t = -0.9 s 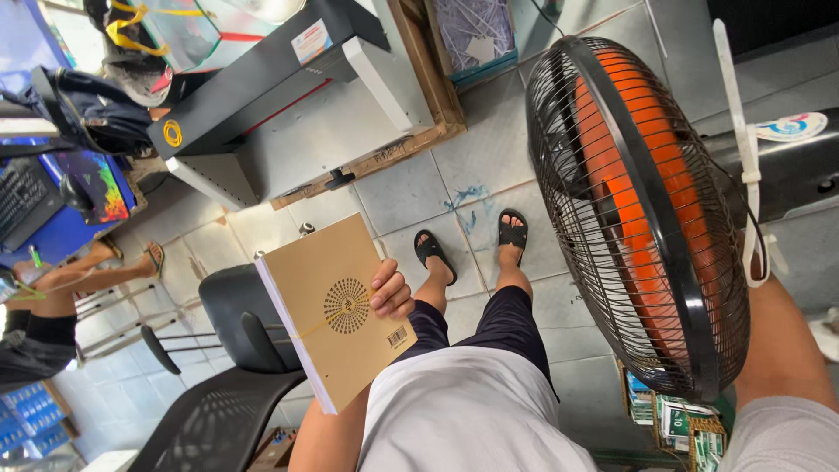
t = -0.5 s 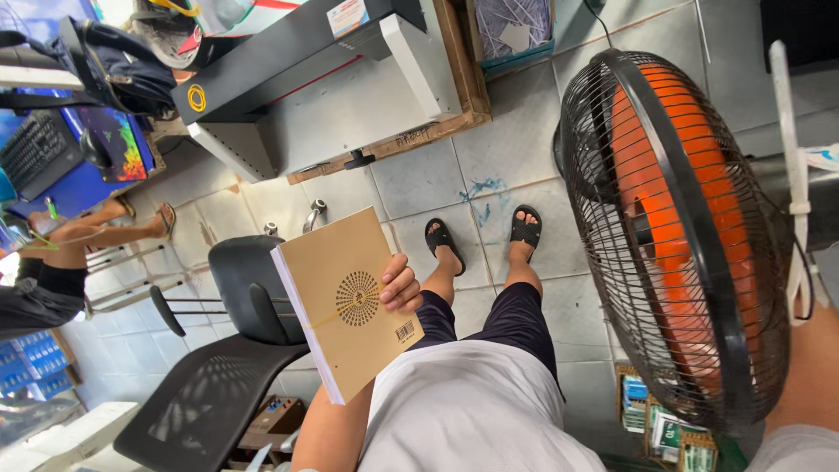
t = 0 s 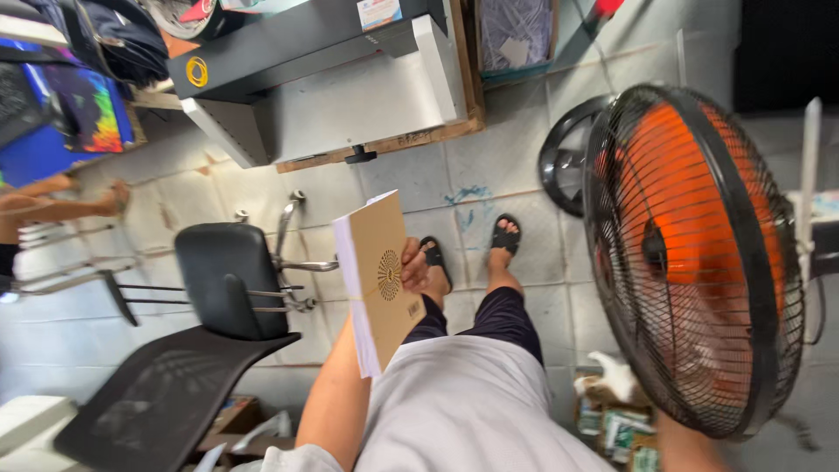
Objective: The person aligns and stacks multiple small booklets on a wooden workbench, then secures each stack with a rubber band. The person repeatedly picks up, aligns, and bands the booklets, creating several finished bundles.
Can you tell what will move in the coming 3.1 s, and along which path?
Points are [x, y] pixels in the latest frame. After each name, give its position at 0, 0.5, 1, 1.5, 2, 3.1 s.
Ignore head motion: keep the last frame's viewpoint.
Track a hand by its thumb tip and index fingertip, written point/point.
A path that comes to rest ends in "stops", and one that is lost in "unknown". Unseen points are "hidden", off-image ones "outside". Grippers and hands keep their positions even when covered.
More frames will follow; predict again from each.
bundle of tan booklets: [378, 279] [435, 216] [456, 130] [462, 103] [438, 105] [437, 166]
black pedestal fan with orange blades: [695, 260] [698, 239] [698, 239] [698, 239] [698, 239] hidden
black mesh-back office chair: [210, 334] [210, 334] [210, 334] [221, 324] [289, 348] [398, 307]
left hand: [385, 241]/[400, 261] [369, 202]/[373, 207] [241, 238]/[214, 241] [272, 306]/[248, 293] [370, 336]/[366, 332] [278, 321]/[269, 325]
right hand: [651, 316]/[642, 308] [405, 218]/[407, 204] [378, 142]/[393, 128] [381, 114]/[379, 109] [381, 115]/[384, 109] [472, 337]/[477, 370]

